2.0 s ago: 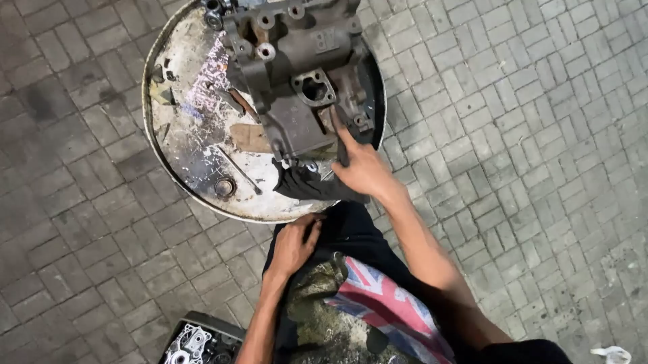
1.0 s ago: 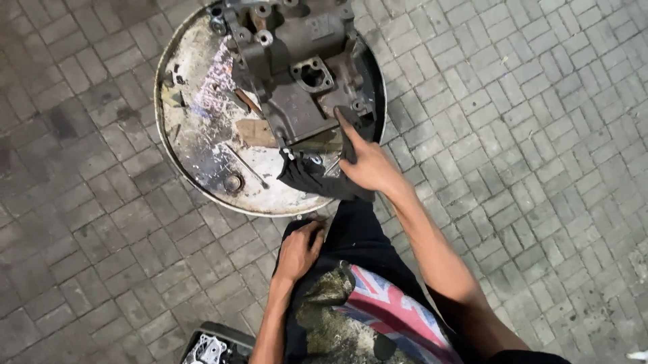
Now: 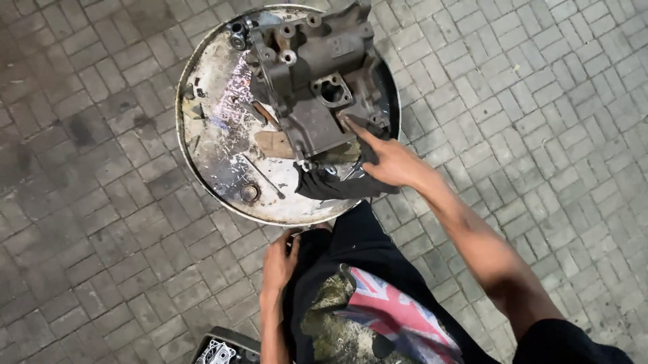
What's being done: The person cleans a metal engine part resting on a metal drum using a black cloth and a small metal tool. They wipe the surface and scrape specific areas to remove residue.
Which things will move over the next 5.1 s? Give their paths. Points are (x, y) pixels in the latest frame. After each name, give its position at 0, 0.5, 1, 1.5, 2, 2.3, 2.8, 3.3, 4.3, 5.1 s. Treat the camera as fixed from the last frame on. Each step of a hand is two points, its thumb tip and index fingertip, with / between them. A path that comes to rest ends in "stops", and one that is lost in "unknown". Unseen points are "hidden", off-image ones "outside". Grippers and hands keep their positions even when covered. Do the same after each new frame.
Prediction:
black cloth: (342, 183) (345, 180) (345, 170) (355, 167) (354, 173) (351, 173) (355, 173) (366, 148) (360, 147) (389, 152)
left hand: (297, 235)/(300, 230) (307, 231)/(306, 229) (334, 229)/(334, 233) (367, 223)/(368, 224) (383, 203)/(339, 186) (349, 193)/(348, 199) (319, 212)/(323, 211) (368, 175)/(369, 180) (373, 164)/(369, 170) (360, 164)/(358, 177)
right hand: (366, 164)/(351, 126) (370, 160)/(348, 127) (372, 156)/(346, 123) (374, 153)/(342, 126) (381, 198)/(371, 189) (387, 157)/(380, 154) (394, 141)/(392, 138) (372, 99)/(373, 99) (377, 142)/(344, 115) (405, 127)/(378, 128)

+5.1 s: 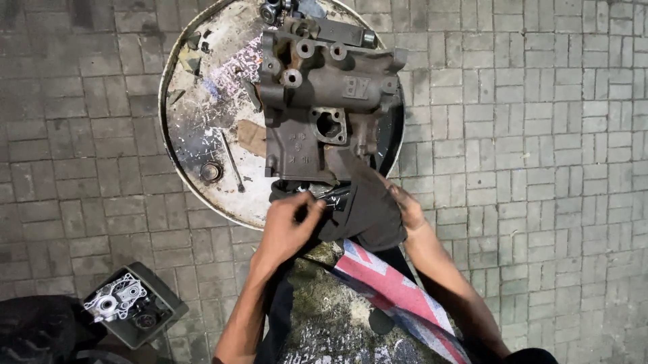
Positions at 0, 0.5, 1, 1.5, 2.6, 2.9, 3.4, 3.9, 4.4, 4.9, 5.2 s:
black cloth: (359, 205) (338, 218) (313, 220) (339, 198) (329, 189) (331, 190) (332, 184) (332, 185) (329, 187) stops
left hand: (324, 207)/(317, 217) (301, 190)/(304, 192) (269, 205)/(262, 200) (346, 211)/(339, 208) (354, 194)/(349, 209) (349, 199)/(346, 208) (354, 198)/(352, 198) (358, 199)/(356, 203) (353, 203)/(349, 209) stops
right hand: (387, 188)/(364, 171) (365, 220)/(334, 187) (346, 213)/(326, 209) (347, 173)/(350, 158) (355, 184)/(345, 158) (346, 185)/(337, 160) (359, 184)/(349, 159) (358, 184)/(346, 158) (349, 184)/(337, 159) (358, 190)/(346, 168) (351, 188)/(344, 169)

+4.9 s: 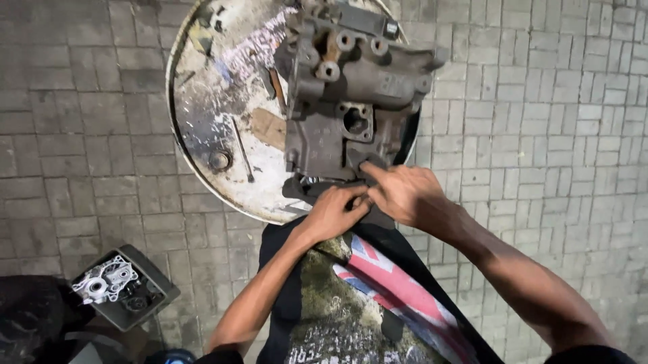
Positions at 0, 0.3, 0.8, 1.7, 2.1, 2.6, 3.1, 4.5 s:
black cloth: (346, 185) (344, 186) (347, 186) (361, 191) (366, 197) (346, 238) (350, 235) (350, 217)
left hand: (369, 204)/(368, 202) (370, 202)/(364, 203) (369, 202)/(361, 208) (362, 204)/(360, 217) (364, 218)/(353, 223) (337, 220)/(339, 186) (323, 216)/(323, 217) (338, 230)/(348, 231)
right hand: (375, 190)/(362, 166) (369, 188)/(361, 168) (375, 190)/(359, 167) (376, 189)/(357, 165) (392, 203)/(388, 177) (370, 219)/(369, 225) (380, 231)/(368, 227) (343, 221)/(349, 179)

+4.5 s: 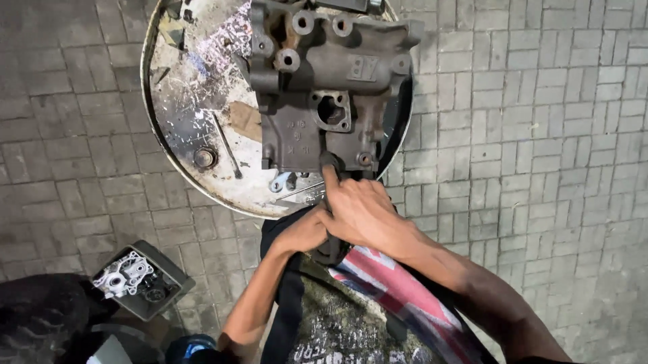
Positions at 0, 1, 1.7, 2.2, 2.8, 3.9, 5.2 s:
black cloth: (339, 207) (339, 200) (262, 241) (192, 169) (208, 155) stops
thin metal scraper tool: (316, 186) (316, 186) (316, 186) (316, 186) (316, 186) (375, 177) (473, 97)
left hand: (331, 220)/(342, 219) (336, 220)/(351, 208) (224, 192)/(219, 190) (180, 183)/(164, 177) (236, 171)/(220, 166) (269, 180)/(274, 181) (247, 178)/(248, 183)
right hand: (323, 216)/(329, 170) (327, 226)/(329, 181) (295, 274)/(273, 268) (391, 166)/(386, 155) (350, 184)/(354, 184) (362, 172)/(365, 163) (461, 101)/(460, 92)

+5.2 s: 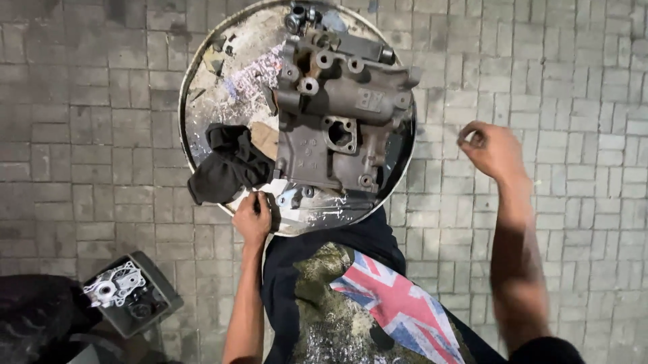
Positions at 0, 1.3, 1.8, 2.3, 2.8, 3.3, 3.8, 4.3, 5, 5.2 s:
thin metal scraper tool: (469, 139) (368, 177) (374, 173) (370, 171) (365, 174) (362, 166) (363, 166) (376, 164) (372, 176) (369, 190)
right hand: (461, 146)/(461, 138) (353, 169)/(337, 171) (356, 173)/(347, 179) (354, 162)/(343, 173) (343, 169)/(336, 176) (343, 169)/(329, 175) (341, 172)/(328, 173) (356, 167)/(352, 167) (352, 173)/(352, 166) (352, 191)/(355, 196)

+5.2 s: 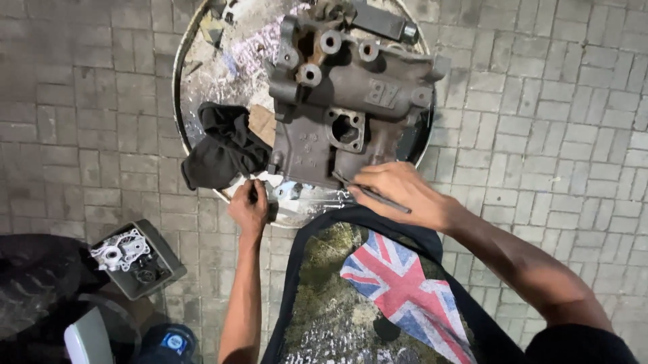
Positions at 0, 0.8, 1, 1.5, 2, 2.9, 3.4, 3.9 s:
thin metal scraper tool: (374, 194) (368, 194) (363, 182) (364, 189) (368, 184) (387, 186) (374, 193) (362, 190)
right hand: (355, 194)/(357, 198) (352, 190)/(365, 202) (348, 176)/(359, 183) (350, 194)/(365, 197) (347, 171)/(364, 182) (370, 174)/(377, 186) (351, 175)/(358, 185) (342, 174)/(354, 179)

